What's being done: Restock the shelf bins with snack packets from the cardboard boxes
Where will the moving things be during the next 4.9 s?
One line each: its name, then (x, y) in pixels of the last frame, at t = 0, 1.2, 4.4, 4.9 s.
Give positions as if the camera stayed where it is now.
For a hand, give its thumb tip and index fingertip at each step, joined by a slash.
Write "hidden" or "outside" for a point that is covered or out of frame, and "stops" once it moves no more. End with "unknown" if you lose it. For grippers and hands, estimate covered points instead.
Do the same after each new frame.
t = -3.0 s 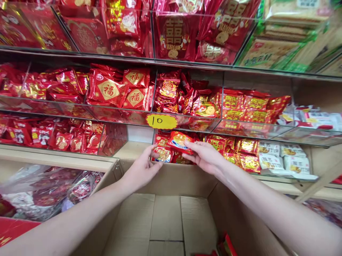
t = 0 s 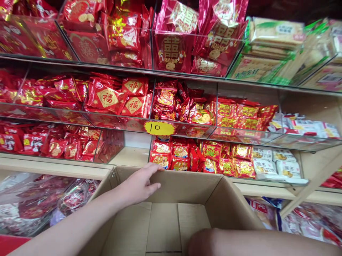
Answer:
red and gold snack packet: hidden (169, 187) (179, 150) (180, 150)
left hand: (159, 182)/(165, 171) (171, 174)/(167, 165) (157, 189)/(162, 183) (161, 188)/(169, 181)
right hand: outside (183, 186)/(178, 167) (178, 140)/(182, 142) unknown

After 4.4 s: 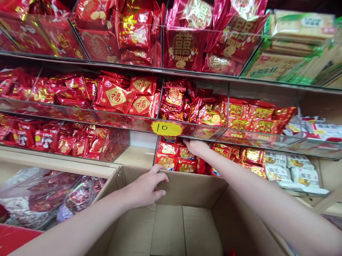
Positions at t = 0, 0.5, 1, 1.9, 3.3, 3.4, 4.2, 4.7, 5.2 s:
red and gold snack packet: hidden hidden hidden hidden hidden outside (181, 191) stops
left hand: (163, 193)/(169, 187) (167, 192)/(176, 185) (165, 192)/(173, 188) (164, 193)/(170, 189) (168, 193)/(177, 182) (173, 188)/(180, 179) (181, 189)/(175, 174) stops

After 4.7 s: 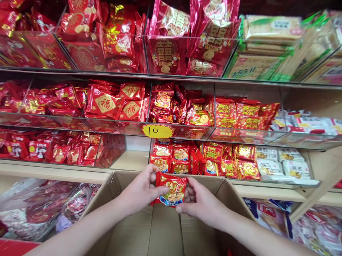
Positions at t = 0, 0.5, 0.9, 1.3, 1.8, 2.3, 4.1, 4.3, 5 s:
red and gold snack packet: (171, 190) (171, 190) (171, 189) (172, 146) (166, 143) hidden hidden hidden hidden
red and gold snack packet: hidden hidden hidden hidden hidden hidden (152, 241) (161, 196) (159, 174)
left hand: (172, 188)/(165, 176) (171, 188)/(165, 174) (169, 184)/(164, 172) (162, 180)/(163, 167) (160, 185)/(164, 176) (159, 185)/(165, 180) (160, 199)/(157, 208) (161, 183)/(163, 188) (160, 169)/(158, 160)
right hand: (177, 212)/(177, 187) (179, 208)/(179, 190) (177, 195)/(177, 187) (173, 147)/(174, 148) (168, 142)/(171, 140) (168, 142)/(170, 143) (162, 249)/(157, 243) (166, 186)/(164, 187) (166, 183)/(163, 172)

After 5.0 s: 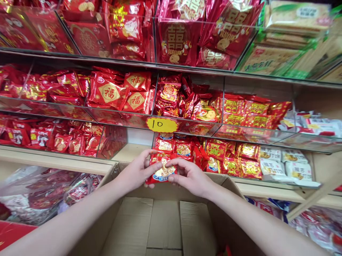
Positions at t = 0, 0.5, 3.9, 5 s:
red and gold snack packet: (162, 168) (185, 145) hidden hidden
left hand: (163, 162)/(161, 154) (164, 182)/(168, 170) (162, 221)/(165, 207) (175, 176)/(175, 174)
right hand: (169, 176)/(166, 165) (192, 150)/(184, 143) unknown

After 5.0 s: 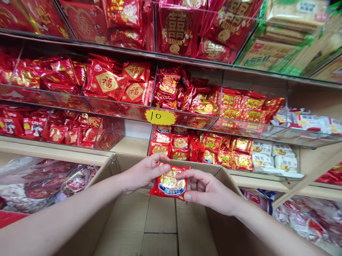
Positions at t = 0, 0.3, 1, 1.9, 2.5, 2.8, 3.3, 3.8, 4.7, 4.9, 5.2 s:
red and gold snack packet: (170, 182) (189, 151) (192, 134) (193, 141) (180, 133) (179, 132) hidden hidden hidden hidden hidden
red and gold snack packet: hidden hidden hidden hidden hidden (180, 143) (180, 143) (180, 137) (168, 137) (164, 138) (163, 136)
left hand: (171, 165)/(171, 163) (166, 158)/(165, 155) (168, 185)/(168, 182) (161, 199)/(165, 195) (157, 207)/(160, 199) (155, 209)/(158, 200) (151, 210)/(154, 200) (148, 209)/(152, 197) stops
right hand: (185, 198)/(179, 182) (192, 163)/(188, 152) (193, 140)/(191, 140) (193, 144)/(191, 140) (186, 143)/(182, 137) (182, 137)/(184, 135) (181, 136)/(185, 137) (175, 153)/(175, 143) (168, 142)/(166, 134) (164, 141)/(165, 134) (163, 139)/(168, 134)

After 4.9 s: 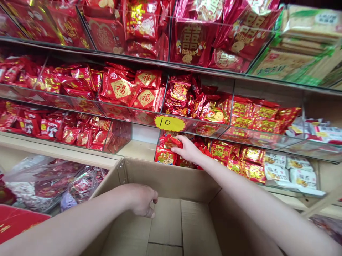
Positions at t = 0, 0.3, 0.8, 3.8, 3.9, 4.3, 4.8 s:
red and gold snack packet: hidden hidden hidden hidden (147, 249) (176, 168) (174, 165)
left hand: (153, 217)/(157, 204) (153, 216)/(157, 202) (166, 164)/(170, 156) (172, 169)/(173, 151) (170, 159)/(172, 147) (175, 152)/(176, 143) (175, 153)/(173, 149)

